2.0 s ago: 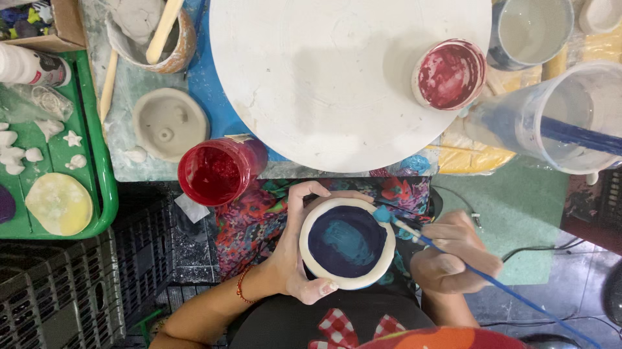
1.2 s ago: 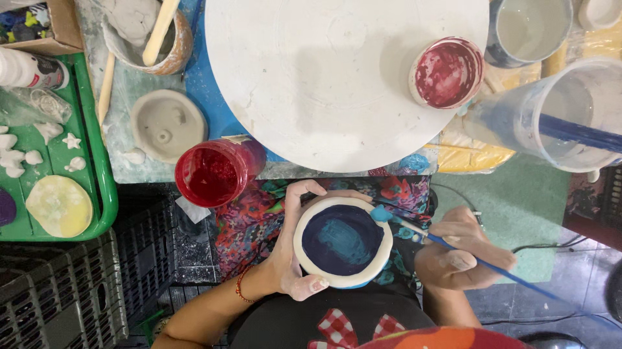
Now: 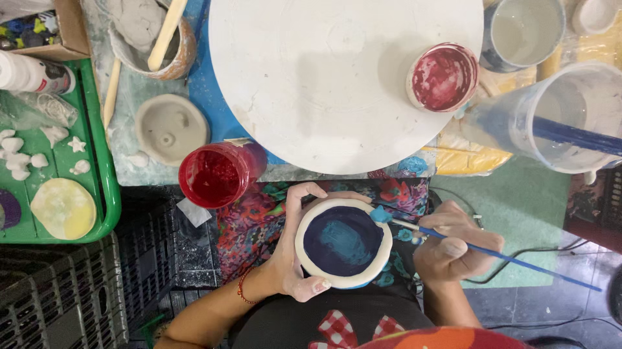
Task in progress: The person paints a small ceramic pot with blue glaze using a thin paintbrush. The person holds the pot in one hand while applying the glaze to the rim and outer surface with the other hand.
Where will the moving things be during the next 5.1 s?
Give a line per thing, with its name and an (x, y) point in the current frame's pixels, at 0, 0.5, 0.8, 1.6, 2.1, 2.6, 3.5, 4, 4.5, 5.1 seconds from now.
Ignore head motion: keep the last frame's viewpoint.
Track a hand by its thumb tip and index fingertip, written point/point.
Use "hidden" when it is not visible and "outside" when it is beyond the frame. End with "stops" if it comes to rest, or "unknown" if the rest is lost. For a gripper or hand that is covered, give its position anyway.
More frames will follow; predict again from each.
thin blue paintbrush: (491, 253) (497, 275) (481, 276) (462, 283) (460, 282) (451, 279) (495, 215) (462, 269) (429, 279) (437, 281)
left hand: (328, 282)/(323, 190) (335, 286)/(322, 190) (336, 288)/(323, 193) (337, 286)/(322, 192) (353, 290)/(320, 201) (365, 293)/(324, 206) (338, 285)/(346, 198) (353, 295)/(336, 192) (353, 291)/(335, 192) (325, 267)/(337, 188)
right hand: (457, 247)/(466, 231) (451, 254)/(464, 230) (436, 260)/(454, 234) (429, 258)/(440, 239) (427, 257)/(440, 241) (412, 249)/(426, 236) (462, 186)/(462, 185) (460, 266)/(447, 248) (404, 258)/(414, 253) (414, 251)/(420, 256)

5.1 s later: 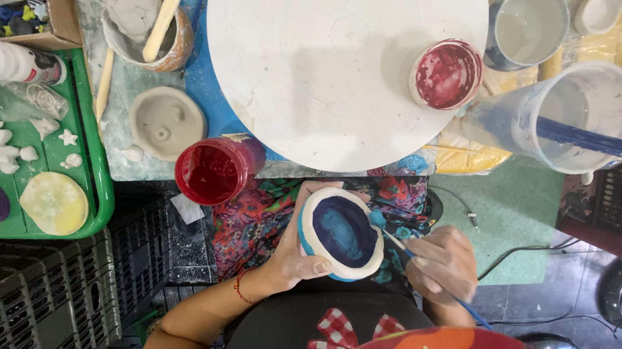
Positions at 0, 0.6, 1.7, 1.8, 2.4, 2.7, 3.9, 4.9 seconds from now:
small blue and white ceramic pot: (341, 234) (337, 234) (348, 243) (350, 244) (343, 227) stops
thin blue paintbrush: (437, 280) (442, 279) (446, 276) (447, 273) (520, 205) (493, 192) (446, 246) (431, 252)
left hand: (327, 266)/(338, 186) (326, 267)/(334, 185) (370, 304)/(347, 197) (369, 304)/(349, 198) (354, 279)/(348, 187) (355, 277)/(353, 188) (348, 275)/(349, 191) (346, 272)/(349, 190)
right hand: (415, 250)/(421, 255) (418, 251)/(423, 254) (406, 245)/(413, 231) (406, 244)/(416, 232) (493, 189)/(485, 185) (467, 173)/(464, 172) (391, 234)/(398, 221) (378, 234)/(391, 224)

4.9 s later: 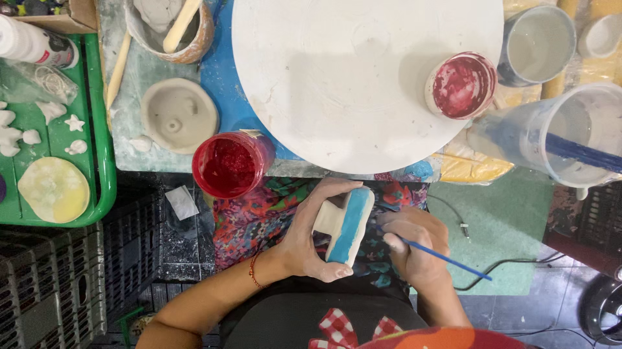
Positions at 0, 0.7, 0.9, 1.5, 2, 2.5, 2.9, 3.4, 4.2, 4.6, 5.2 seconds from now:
small blue and white ceramic pot: (346, 226) (337, 232) (331, 234) (329, 237) (329, 238) (331, 238) (325, 227) (323, 225) (327, 227) (328, 227) (335, 229)
thin blue paintbrush: (432, 253) (458, 209) (454, 203) (470, 215) (461, 250) (471, 245) (469, 238) (470, 230) (474, 233) (456, 221) (443, 227)
left hand: (348, 270)/(353, 189) (327, 285)/(348, 192) (316, 287)/(343, 194) (299, 289)/(343, 200) (305, 287)/(341, 204) (305, 289)/(343, 206) (293, 262)/(334, 188) (275, 261)/(331, 186) (289, 261)/(342, 189) (292, 260)/(340, 192) (313, 271)/(351, 196)
right hand: (380, 233)/(394, 224) (433, 210)/(421, 203) (436, 201)/(422, 199) (442, 217)/(430, 206) (412, 236)/(413, 223) (428, 244)/(427, 223) (438, 236)/(427, 221) (441, 234)/(427, 218) (442, 237)/(430, 221) (424, 225)/(415, 216) (401, 224)/(404, 218)

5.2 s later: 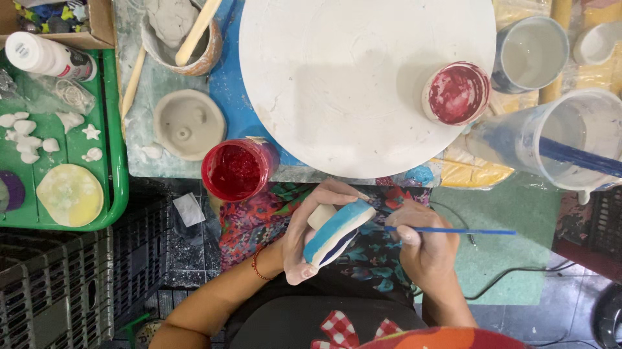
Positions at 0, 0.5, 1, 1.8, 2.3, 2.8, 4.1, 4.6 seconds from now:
small blue and white ceramic pot: (337, 232) (334, 230) (323, 221) (322, 209) (333, 210) (348, 225) (355, 222) (355, 222)
thin blue paintbrush: (442, 230) (451, 219) (459, 228) (495, 247) (532, 258) (503, 216) (502, 208) (491, 203)
left hand: (316, 272)/(353, 201) (295, 271)/(348, 198) (277, 225)/(331, 189) (269, 178)/(353, 182) (290, 170)/(366, 168) (309, 177)/(381, 198) (336, 178)/(388, 210) (335, 177)/(390, 212)
right hand: (401, 227)/(405, 222) (420, 222)/(413, 217) (439, 235)/(424, 226) (470, 258)/(451, 245) (545, 259)/(520, 242) (478, 195)/(480, 192) (475, 188)/(471, 186) (465, 186)/(463, 185)

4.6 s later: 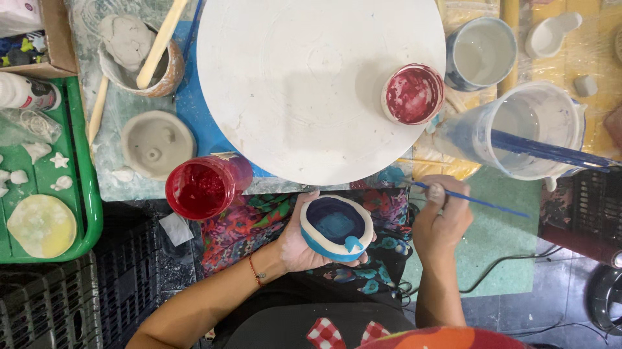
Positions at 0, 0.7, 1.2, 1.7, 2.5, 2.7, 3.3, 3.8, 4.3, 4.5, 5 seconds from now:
small blue and white ceramic pot: (336, 228) (334, 221) (335, 219) (335, 220) (332, 217) stops
thin blue paintbrush: (465, 198) (476, 275) (426, 281) (421, 279) (451, 285) (422, 280) (422, 279) (413, 277) (415, 278) (429, 280) (455, 269)
left hand: (313, 184)/(369, 214) (307, 183)/(366, 206) (306, 183)/(363, 206) (306, 183)/(362, 204) (304, 183)/(361, 200) (302, 183)/(359, 199) (301, 185)/(355, 198) (302, 184)/(357, 197) (302, 187)/(354, 200) (302, 186)/(355, 202) (302, 182)/(359, 198)
right hand: (439, 183)/(437, 182) (458, 269)/(450, 248) (404, 261)/(405, 250) (397, 264)/(403, 252) (429, 279)/(433, 257) (404, 267)/(397, 253) (401, 273)/(398, 252) (397, 271)/(407, 251) (397, 271)/(399, 250) (399, 270)/(399, 248) (421, 262)/(421, 242)

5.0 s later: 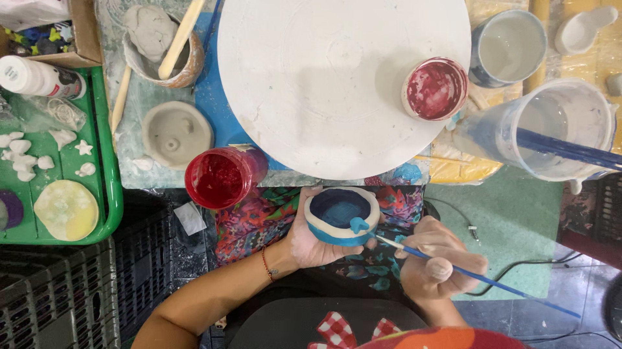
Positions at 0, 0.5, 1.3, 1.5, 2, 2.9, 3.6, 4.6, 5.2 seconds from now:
thin blue paintbrush: (473, 275) (469, 287) (476, 252) (466, 243) (404, 280) (399, 283) (452, 268) (425, 283) (395, 285)
right hand: (437, 266)/(437, 246) (434, 269)/(435, 249) (447, 252)/(441, 236) (446, 245)/(439, 232) (399, 276)/(410, 267) (382, 286)/(393, 269) (426, 267)/(428, 246) (410, 273)/(415, 254) (391, 284)/(398, 269)

